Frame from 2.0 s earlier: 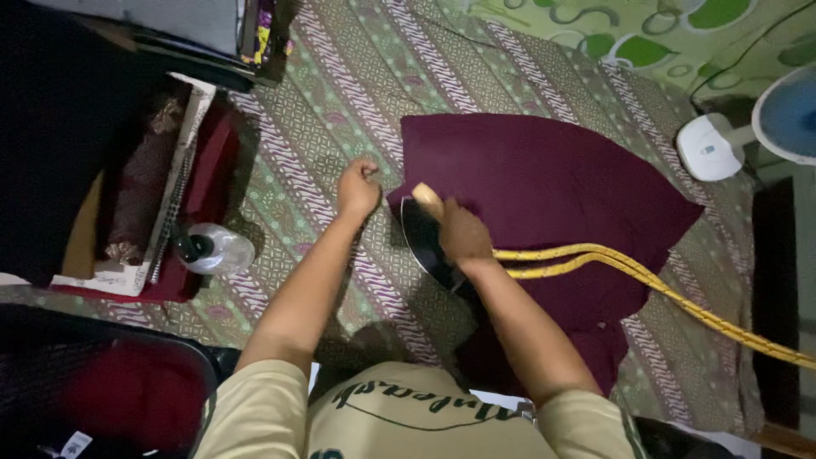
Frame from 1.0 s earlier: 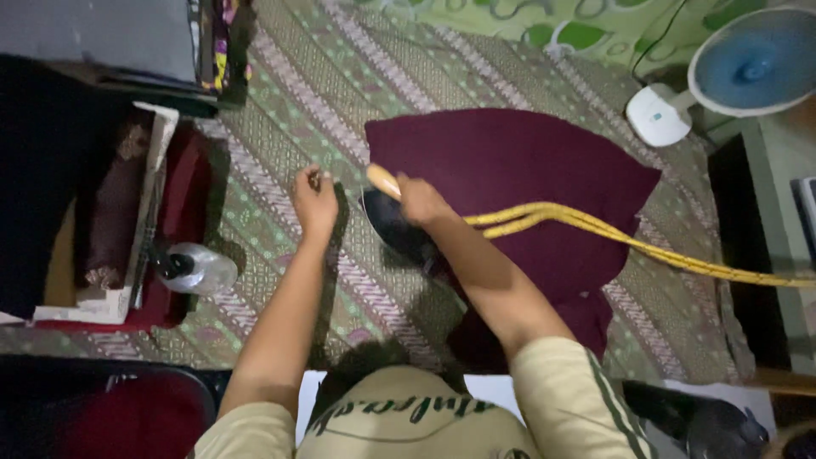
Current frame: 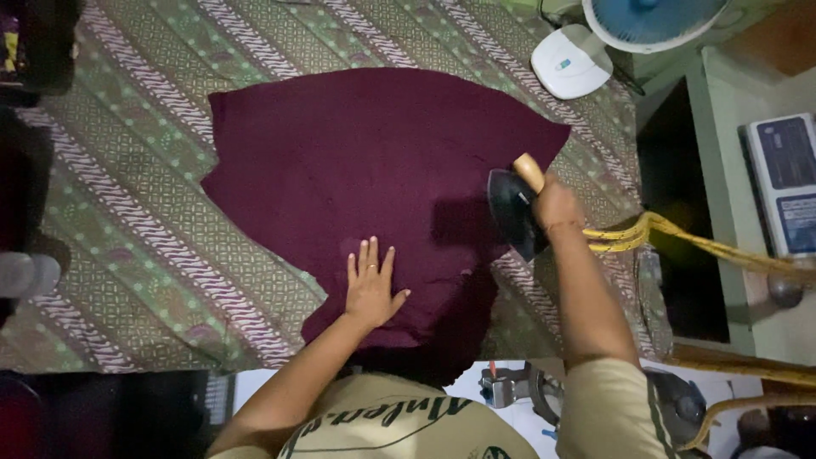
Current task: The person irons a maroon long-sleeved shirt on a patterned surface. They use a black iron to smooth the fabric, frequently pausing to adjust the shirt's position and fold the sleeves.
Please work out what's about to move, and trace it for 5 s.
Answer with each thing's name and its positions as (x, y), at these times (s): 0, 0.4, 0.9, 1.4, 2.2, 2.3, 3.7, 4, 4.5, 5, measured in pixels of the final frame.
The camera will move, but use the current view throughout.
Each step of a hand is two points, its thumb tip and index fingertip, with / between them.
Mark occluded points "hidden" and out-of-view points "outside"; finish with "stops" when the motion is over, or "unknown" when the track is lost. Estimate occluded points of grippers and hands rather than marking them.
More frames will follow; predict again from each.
black iron with wooden handle: (522, 208) (545, 198) (583, 218) (583, 218) (583, 218) (583, 218) (440, 194) (451, 124) (464, 92) (378, 104)
maroon long-sleeved shirt: (385, 198) (385, 198) (385, 198) (384, 201) (373, 196) (373, 193) (372, 204) (372, 204) (370, 210) (362, 196)
left hand: (405, 293)/(390, 249) (366, 278)/(340, 243) (326, 276)/(288, 257) (319, 286)/(288, 262) (353, 268)/(339, 243) (355, 267)/(340, 242) (321, 197)/(307, 175) (285, 166)/(265, 147) (290, 114)/(275, 102) (252, 91)/(227, 79)
right hand: (545, 196)/(546, 190) (567, 180)/(571, 172) (507, 182)/(507, 176) (474, 145)/(478, 144) (510, 129)/(519, 118) (534, 131)/(548, 122) (450, 179)/(446, 177) (465, 98)/(466, 101) (479, 72)/(475, 60) (389, 88)/(386, 86)

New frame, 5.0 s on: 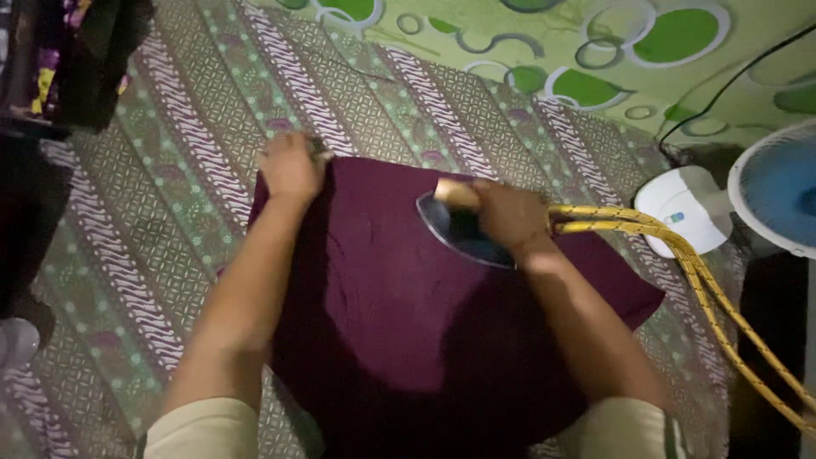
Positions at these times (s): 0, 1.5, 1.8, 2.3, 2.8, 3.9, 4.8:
black iron with wooden handle: (468, 226) (302, 205) (368, 230) (609, 302) (678, 370) outside outside
maroon long-sleeved shirt: (414, 300) (437, 319) (437, 319) (437, 319) (437, 319) (440, 348) (510, 434)
left hand: (326, 159)/(303, 141) (301, 279)/(255, 271) (389, 344)/(361, 304) (410, 352)/(388, 309) (350, 405)/(325, 383) (374, 417)/(374, 404) (276, 438)/(311, 396)
right hand: (484, 206)/(479, 199) (296, 175)/(296, 178) (375, 212)/(366, 186) (634, 278)/(640, 274) (690, 345)/(711, 341) (490, 455)/(500, 436) outside

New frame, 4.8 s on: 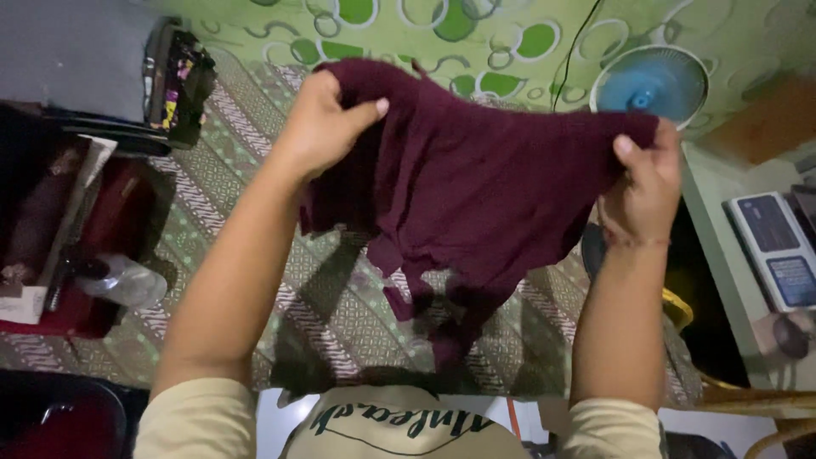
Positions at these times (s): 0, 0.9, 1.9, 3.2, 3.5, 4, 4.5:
maroon long-sleeved shirt: (478, 191) (414, 242) (397, 243) (389, 246) stops
left hand: (377, 112)/(389, 89) (362, 143)/(354, 138) (334, 276)/(334, 270) (325, 240)/(310, 234) (291, 223)/(280, 221) (282, 288)/(268, 288) (287, 288)/(274, 282)
right hand: (623, 149)/(638, 121) (500, 145)/(507, 143) (584, 299)/(571, 319) (489, 277)/(491, 271) (506, 262)/(507, 260) (473, 314)/(470, 303) (467, 316)/(471, 308)

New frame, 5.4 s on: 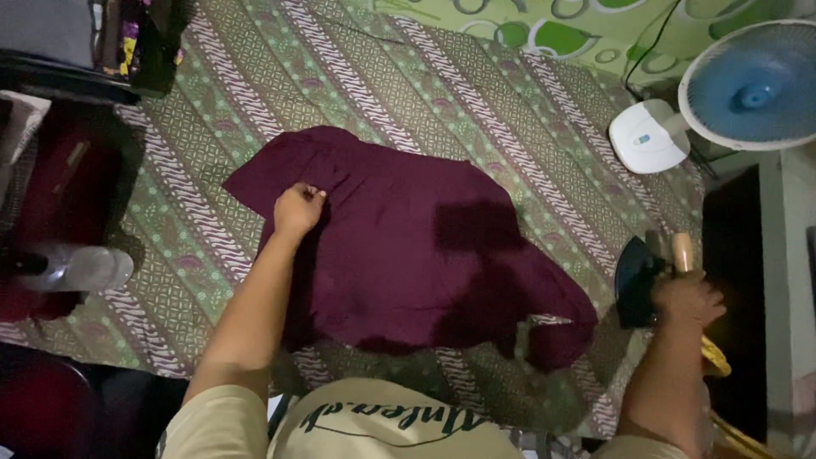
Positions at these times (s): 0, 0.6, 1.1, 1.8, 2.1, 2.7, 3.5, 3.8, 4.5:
black iron with wooden handle: (651, 280) (634, 284) (394, 264) (324, 238) (307, 221) (356, 319) (454, 225) (462, 219) (400, 288)
maroon long-sleeved shirt: (398, 247) (399, 241) (377, 232) (405, 228) (396, 238) (374, 238) (383, 243) (378, 233) (371, 233)
left hand: (320, 196)/(312, 197) (318, 206)/(311, 204) (312, 201)/(312, 195) (304, 214)/(295, 212) (278, 260)/(278, 253) (277, 245)/(267, 230) (301, 178)/(296, 175) (288, 175)/(284, 171) (299, 306)/(299, 300)
right hand: (670, 278)/(694, 280) (661, 280)/(688, 276) (436, 259)/(440, 237) (378, 226)/(382, 218) (363, 195)/(364, 190) (407, 307)/(406, 292) (479, 216)/(488, 210) (487, 208)/(495, 201) (438, 275)/(437, 265)

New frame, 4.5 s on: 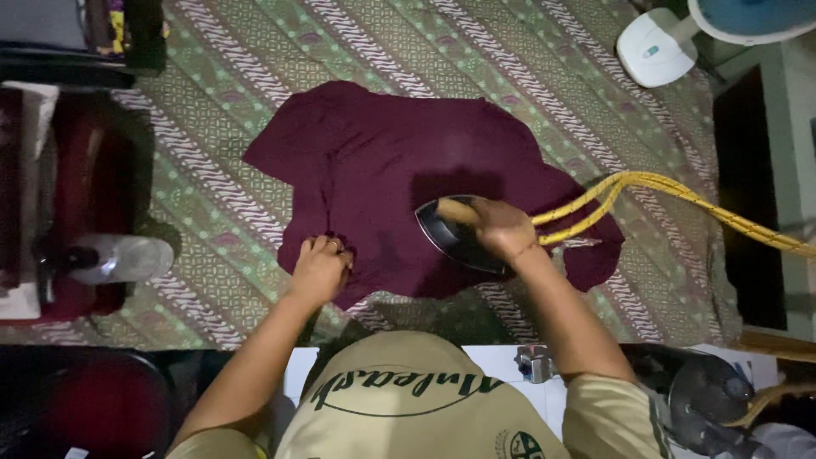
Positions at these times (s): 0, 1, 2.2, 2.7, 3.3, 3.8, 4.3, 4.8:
black iron with wooden handle: (462, 232) (447, 252) (623, 139) stops
maroon long-sleeved shirt: (405, 191) (411, 190) (389, 185) (387, 179) (409, 187) (417, 186) (419, 185) (430, 186)
left hand: (348, 270)/(346, 264) (340, 273)/(343, 257) (309, 268)/(296, 249) (326, 268)/(319, 254) (326, 199)/(325, 197) (326, 319)/(321, 314) (341, 224)/(339, 222) (361, 167)/(352, 158)
right hand: (480, 221)/(477, 213) (444, 229)/(449, 214) (529, 188)/(529, 181) (465, 254)/(467, 245) (510, 195)/(510, 192) (517, 208)/(519, 206) (513, 204)/(508, 196) (565, 186)/(558, 171)

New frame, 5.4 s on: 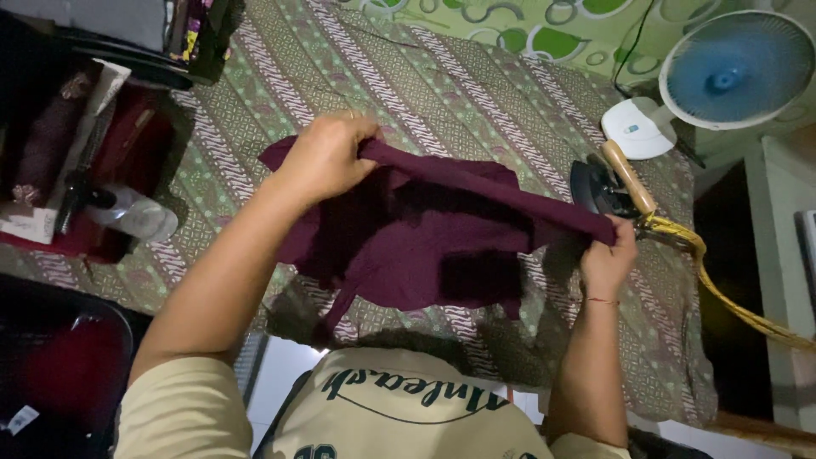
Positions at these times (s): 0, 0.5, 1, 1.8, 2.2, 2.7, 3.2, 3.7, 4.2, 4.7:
maroon long-sleeved shirt: (431, 217) (456, 238) (420, 247) (489, 273) (637, 272) (365, 189) (383, 207) (404, 211) (409, 216) (403, 218)
left hand: (370, 169)/(372, 145) (409, 161)/(412, 145) (351, 198)/(358, 188) (444, 261)/(456, 251) (550, 322)/(534, 304) (244, 206)/(253, 205) (262, 245)/(239, 242) (361, 298)/(365, 279) (346, 290)/(341, 275) (351, 248)/(342, 233)
right hand: (604, 227)/(601, 218) (646, 259)/(657, 248) (503, 251)/(519, 233) (593, 298)/(591, 301) (759, 167)/(784, 107) (303, 63)/(297, 6) (520, 268)/(549, 259) (545, 310)/(557, 312) (555, 274)/(567, 270) (568, 236)/(587, 223)

